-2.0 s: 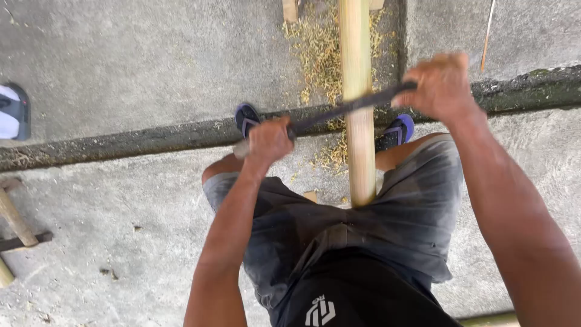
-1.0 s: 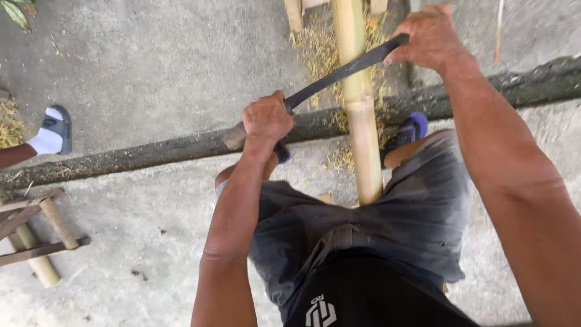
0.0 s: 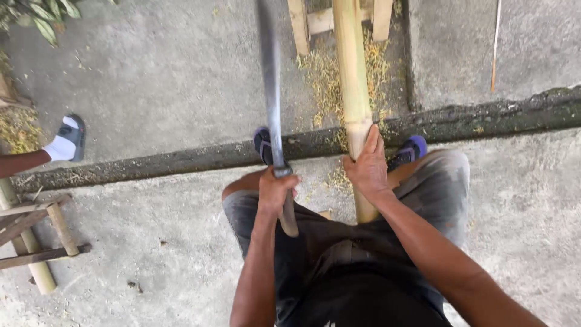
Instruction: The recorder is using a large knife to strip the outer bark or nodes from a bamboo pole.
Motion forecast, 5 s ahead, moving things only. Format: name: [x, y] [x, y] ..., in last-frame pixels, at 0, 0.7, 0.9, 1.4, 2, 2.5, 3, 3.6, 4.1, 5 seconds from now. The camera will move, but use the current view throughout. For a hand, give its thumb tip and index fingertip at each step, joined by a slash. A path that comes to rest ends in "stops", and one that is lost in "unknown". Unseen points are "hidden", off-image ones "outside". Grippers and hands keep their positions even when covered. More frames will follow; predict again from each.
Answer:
large machete with wooden handle: [274, 118] [268, 125] [270, 117] [264, 117] [245, 125] [234, 130] [231, 147] [240, 142] [262, 127] [320, 109]
long pale bamboo pole: [358, 118] [351, 121] [350, 124] [338, 130] [321, 94] [316, 90] [306, 92] [313, 89] [323, 81] [305, 82]
left hand: [298, 177]/[290, 170] [291, 168]/[288, 168] [291, 165]/[287, 164] [279, 167]/[278, 166] [270, 162]/[270, 162] [264, 169]/[263, 167] [260, 169]/[262, 174] [268, 163]/[272, 168] [288, 156]/[291, 161] [278, 146]/[265, 130]
right hand: [344, 159]/[380, 125] [327, 32]/[357, 1] [322, 7]/outside outside [312, 133]/[330, 120] [308, 124]/[331, 107] [304, 124]/[326, 107] [313, 122]/[336, 109] [319, 115]/[343, 99] [370, 79]/[369, 76]

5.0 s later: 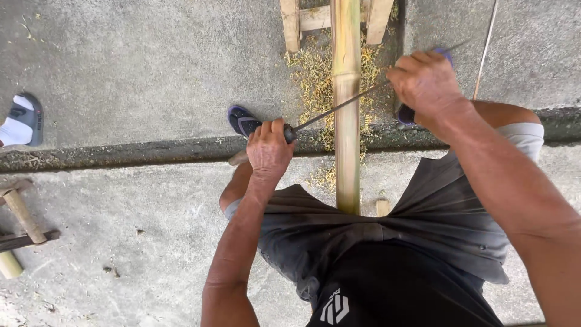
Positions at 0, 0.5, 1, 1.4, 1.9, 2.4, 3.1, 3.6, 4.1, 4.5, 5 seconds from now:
large machete with wooden handle: [340, 106] [343, 132] [343, 93] [342, 94] [341, 98] [332, 101] [334, 90] [336, 70] [349, 108] [353, 88] [354, 92]
left hand: [293, 140]/[283, 123] [281, 142]/[276, 137] [285, 100]/[274, 101] [275, 92]/[272, 97] [272, 89]/[272, 94] [278, 93]/[272, 100] [277, 101]/[276, 102] [279, 85]/[277, 92] [291, 112]/[286, 118] [292, 106]/[288, 109] [292, 98]/[287, 103]
right hand: [392, 81]/[391, 78] [395, 126]/[384, 110] [396, 78]/[399, 72] [395, 74]/[400, 77] [399, 90]/[402, 88] [392, 88]/[396, 86] [393, 72]/[395, 72] [394, 54]/[399, 47] [400, 80]/[400, 79] [411, 65]/[406, 60] [412, 78]/[405, 65]

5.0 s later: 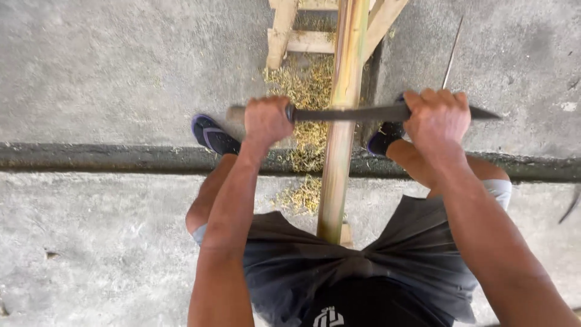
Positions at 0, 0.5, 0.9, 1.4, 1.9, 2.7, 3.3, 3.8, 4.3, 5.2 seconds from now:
large machete with wooden handle: [356, 114] [357, 112] [349, 149] [352, 151] [356, 118] [356, 84] [356, 102] [351, 109] [352, 115] [356, 158]
left hand: [291, 111]/[285, 115] [288, 115]/[287, 116] [290, 148]/[283, 146] [290, 136]/[283, 144] [288, 115]/[286, 116] [305, 108]/[291, 99] [306, 128]/[295, 120] [304, 128]/[288, 126] [309, 127]/[293, 117] [291, 164]/[291, 154]
right hand: [412, 110]/[409, 97] [415, 100]/[414, 98] [401, 145]/[401, 132] [399, 134]/[405, 134] [408, 102]/[413, 102] [400, 88]/[411, 79] [394, 103]/[406, 88] [395, 113]/[409, 106] [392, 118]/[407, 108] [392, 168]/[409, 151]

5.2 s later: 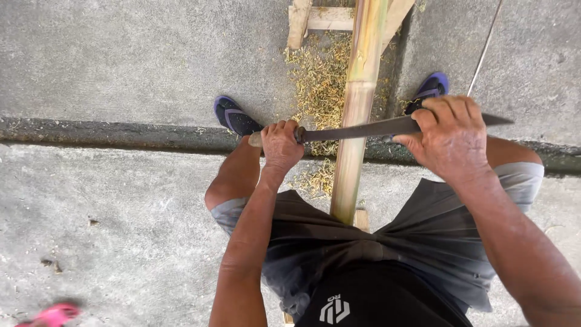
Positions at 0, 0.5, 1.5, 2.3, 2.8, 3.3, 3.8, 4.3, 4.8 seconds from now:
large machete with wooden handle: [363, 131] [361, 82] [334, 92] [335, 108] [336, 96] [334, 100] [334, 96] [346, 84] [250, 102]
left hand: [297, 139]/[298, 128] [295, 83]/[287, 89] [287, 94]/[280, 96] [306, 107]/[298, 110] [316, 90]/[307, 90] [311, 88]/[304, 96] [311, 88]/[303, 95] [286, 98]/[286, 100] [287, 162]/[280, 157]
right hand: [399, 139]/[418, 121] [403, 85]/[425, 61] [405, 91]/[399, 86] [390, 106]/[381, 92] [385, 95]/[376, 87] [388, 91]/[378, 83] [391, 93]/[384, 80] [412, 63]/[410, 51] [344, 98]/[346, 96]

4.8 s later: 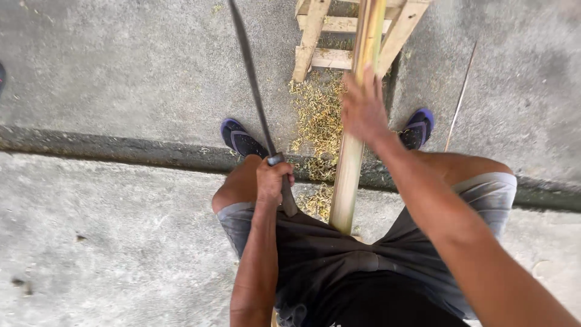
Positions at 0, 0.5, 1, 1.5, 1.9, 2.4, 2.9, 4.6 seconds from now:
large machete with wooden handle: [261, 111] [243, 106] [249, 97] [252, 94] [257, 96] [266, 93] [282, 94] [344, 129]
left hand: [292, 165]/[285, 161] [279, 149]/[279, 151] [282, 143]/[281, 146] [283, 142]/[282, 143] [287, 145]/[284, 146] [296, 149]/[291, 149] [297, 150]/[291, 148] [291, 156]/[288, 147]
right hand: [343, 107]/[345, 107] [337, 131]/[366, 104] [343, 44]/[378, 16] [346, 49]/[372, 35] [347, 87]/[363, 89] [334, 110]/[365, 92] [332, 115]/[367, 100] [400, 108]/[401, 109]

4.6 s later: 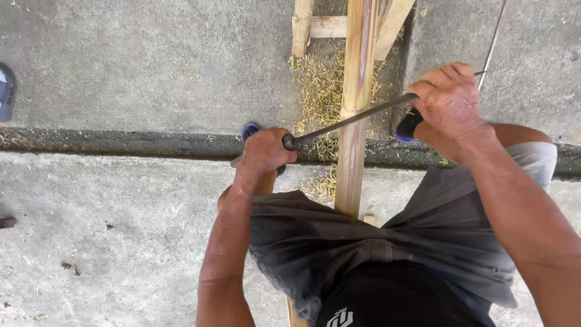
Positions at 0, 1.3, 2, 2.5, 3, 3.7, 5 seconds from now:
large machete with wooden handle: [350, 120] [335, 42] [340, 102] [305, 7] [324, 33] [334, 107] [334, 37]
left hand: [292, 153]/[289, 142] [298, 59]/[274, 63] [302, 114]/[286, 118] [302, 15]/[271, 23] [303, 41]/[272, 53] [308, 114]/[279, 127] [311, 48]/[281, 60]

